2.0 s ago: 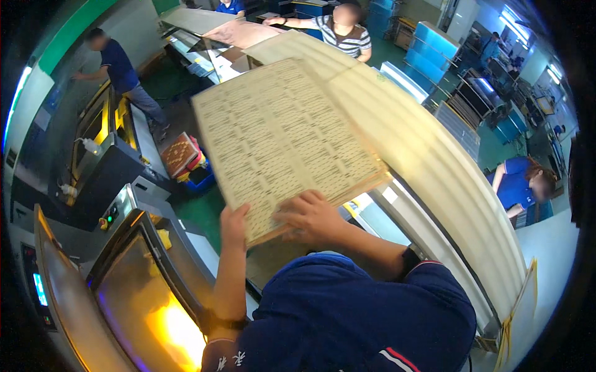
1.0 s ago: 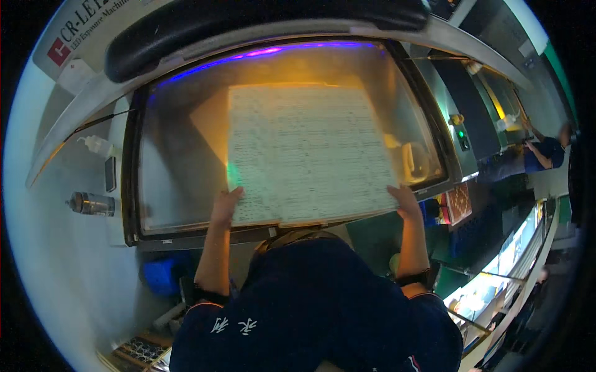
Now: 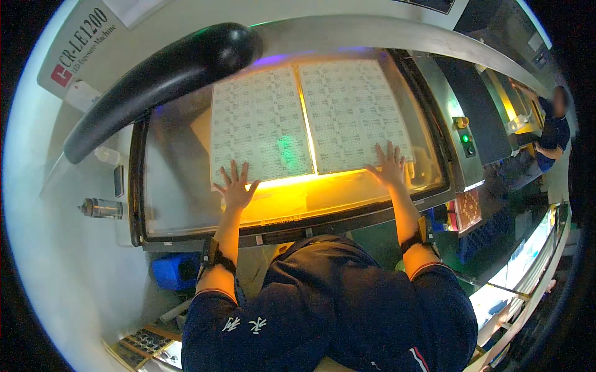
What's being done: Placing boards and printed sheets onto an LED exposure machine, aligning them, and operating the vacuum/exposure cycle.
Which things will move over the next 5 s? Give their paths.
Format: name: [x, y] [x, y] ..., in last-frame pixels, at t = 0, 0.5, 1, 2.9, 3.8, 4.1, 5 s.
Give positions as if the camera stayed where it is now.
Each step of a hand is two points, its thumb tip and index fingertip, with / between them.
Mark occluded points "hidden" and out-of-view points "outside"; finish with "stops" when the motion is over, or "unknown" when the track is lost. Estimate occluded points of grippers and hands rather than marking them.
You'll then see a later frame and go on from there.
board with printed film sheet: [354, 116] [354, 111] [353, 150] [355, 113] stops
yellow squeegee with blue edge: hidden hidden hidden [300, 248] [284, 221] [266, 195] [288, 218]
exposure frame with clear lid and black handle: [298, 37] [289, 35] [310, 124] hidden [304, 137] stops
left hand: [260, 182]/[243, 163] [84, 176]/[98, 107] [142, 253]/[175, 252] unknown
right hand: [365, 168]/[378, 144] [365, 163]/[377, 140] [367, 164]/[381, 141] [333, 259]/[333, 254] [336, 220]/[323, 207] [315, 190]/[297, 174] [336, 220]/[320, 204]

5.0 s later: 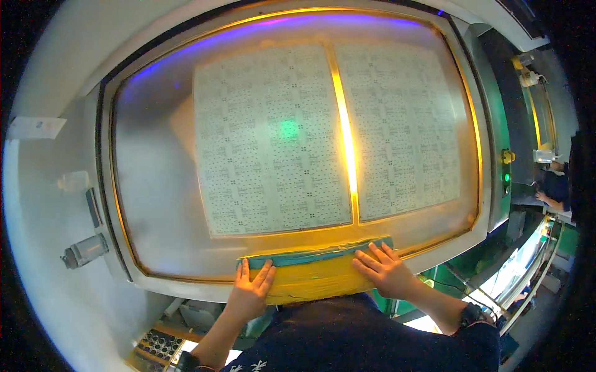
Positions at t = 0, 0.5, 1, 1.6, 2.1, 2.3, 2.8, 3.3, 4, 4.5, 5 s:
yellow squeegee with blue edge: [315, 273] [298, 42] [369, 269] [425, 182] [398, 48] [411, 102] [403, 187] [360, 30] [408, 243] [319, 296] [273, 314]
left hand: [263, 290]/[274, 267] [243, 62]/[255, 37] [293, 287]/[310, 262] [376, 196]/[386, 168] [349, 48]/[362, 31] [361, 113]/[372, 86] [338, 204]/[351, 176] [317, 38]/[321, 21] [336, 263]/[350, 234] [301, 332]/[288, 318] [311, 327]/[295, 321]
right hand: [371, 277]/[355, 262] [352, 45]/[333, 28] [403, 261]/[390, 247] [455, 189]/[448, 166] [434, 62]/[424, 41] [443, 115]/[435, 92] [438, 186]/[425, 171] [404, 47]/[387, 20] [433, 244]/[426, 225] [486, 184]/[504, 178] [390, 189]/[417, 163]

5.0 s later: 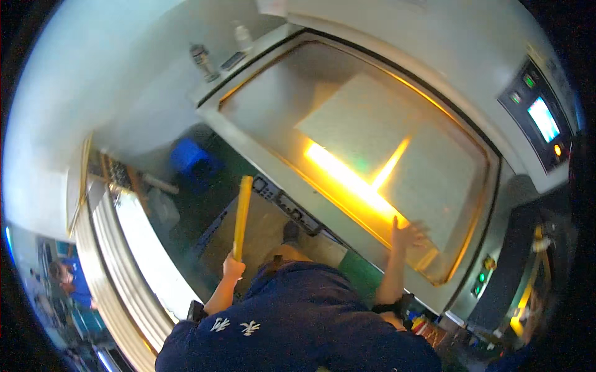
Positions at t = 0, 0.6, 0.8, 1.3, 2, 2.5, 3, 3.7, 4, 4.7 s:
yellow squeegee with blue edge: [242, 219] [314, 247] [311, 249] [319, 222] [319, 222] [319, 222] [319, 222] hidden hidden hidden
green circuit board: hidden hidden hidden hidden hidden [307, 99] [307, 99] hidden hidden [308, 156]
exposure frame with clear lid and black handle: [359, 149] [360, 159] [352, 155] [361, 147] [392, 120] [377, 89] hidden hidden hidden hidden
exposure frame with clear lid and black handle: hidden hidden hidden hidden hidden [356, 127] [350, 151] [266, 95] [282, 74] [323, 86]
left hand: [242, 267]/[237, 253] [290, 220]/[299, 216] [298, 225]/[306, 219] [273, 226]/[268, 215] [267, 260]/[264, 261] [245, 204]/[248, 198] [232, 196]/[240, 190] [198, 101]/[230, 91] [188, 80]/[223, 70] [233, 75]/[258, 55]
right hand: [393, 219]/[420, 218] [395, 249]/[416, 237] [379, 260]/[402, 252] [384, 235]/[394, 225] [412, 175]/[423, 168] [336, 183]/[350, 168] [306, 229]/[315, 229] [262, 186]/[273, 174] [332, 186]/[350, 185] [303, 205]/[306, 212]

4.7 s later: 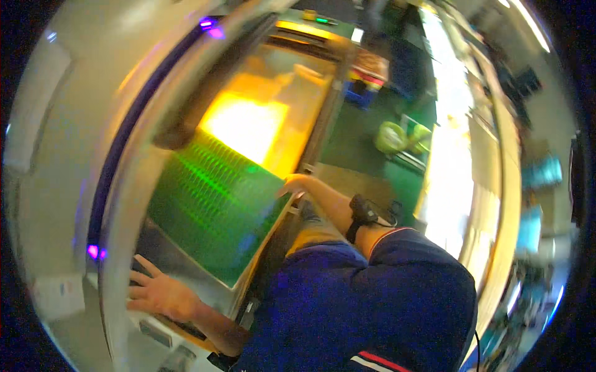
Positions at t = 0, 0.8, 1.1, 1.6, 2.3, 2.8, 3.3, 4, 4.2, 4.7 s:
green circuit board: [221, 205] [426, 252] [439, 294] [464, 342] hidden hidden hidden hidden hidden hidden
exposure frame with clear lid and black handle: [154, 130] [169, 76] [169, 76] [169, 76] [169, 76] [169, 76] [169, 76] [116, 143] [119, 143] [126, 145]
left hand: [157, 317]/[115, 285] [262, 235]/[247, 219] [325, 263]/[319, 240] [273, 280]/[256, 265] [246, 296]/[226, 287] [238, 286]/[214, 279] [214, 280]/[194, 282] [204, 291]/[190, 296] stops
right hand: [274, 197]/[279, 194] [384, 314]/[382, 305] [401, 305]/[399, 300] [427, 316]/[458, 281] unknown

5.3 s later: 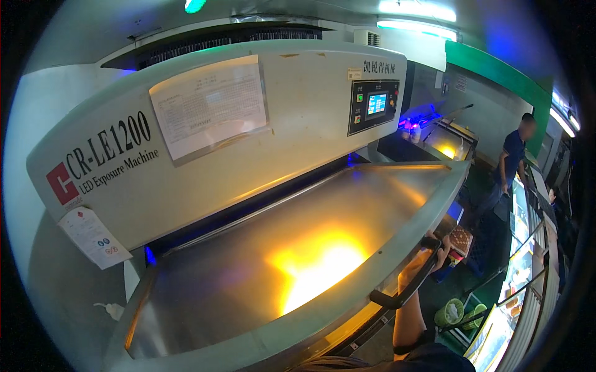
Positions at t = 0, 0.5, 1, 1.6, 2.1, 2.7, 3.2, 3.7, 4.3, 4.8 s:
exposure frame with clear lid and black handle: [303, 249] [301, 249] [299, 253] [312, 250] [301, 253] [276, 263] [249, 270] [226, 285] [229, 268] [247, 265]
left hand: [243, 369]/[229, 367] [242, 366]/[226, 364] [242, 367]/[225, 365] [241, 366]/[223, 363] [242, 366]/[222, 363] [243, 368]/[223, 366] outside/[164, 364] [204, 371]/[213, 361] [175, 338]/[181, 324] [201, 352]/[191, 330]
right hand: [436, 254]/[442, 236] [433, 253]/[443, 239] [437, 257]/[443, 239] [437, 254]/[438, 240] [437, 256]/[441, 238] [432, 253]/[435, 237] [411, 239]/[417, 226] [373, 286]/[379, 274] [361, 326]/[367, 316] [352, 337]/[358, 325]

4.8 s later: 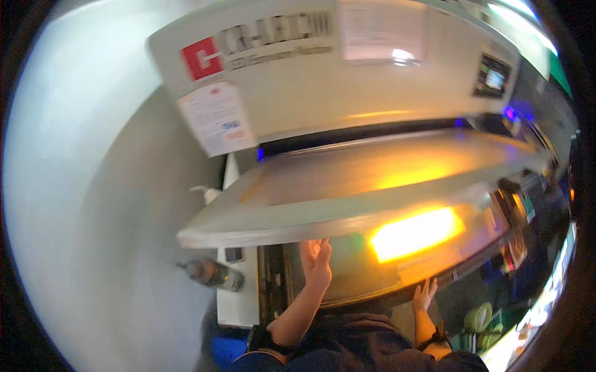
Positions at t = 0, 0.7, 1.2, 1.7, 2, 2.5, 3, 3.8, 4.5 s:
exposure frame with clear lid and black handle: [382, 177] [465, 156] [465, 156] [465, 156] [475, 160] [442, 205] [398, 217] [397, 223] [390, 219]
left hand: [331, 248]/[323, 224] [409, 315]/[407, 319] [481, 336]/[477, 336] [489, 332]/[486, 326] [537, 226]/[540, 210] [466, 282]/[459, 276] [430, 312]/[422, 312] [409, 303]/[399, 299] [351, 291]/[336, 282]
right hand: [419, 288]/[428, 277] [403, 346]/[401, 345] [439, 341]/[440, 338] [452, 317]/[450, 314] [468, 300]/[467, 299] [530, 233]/[528, 233] [509, 198]/[511, 194] [514, 201]/[516, 197] [459, 327]/[455, 327]

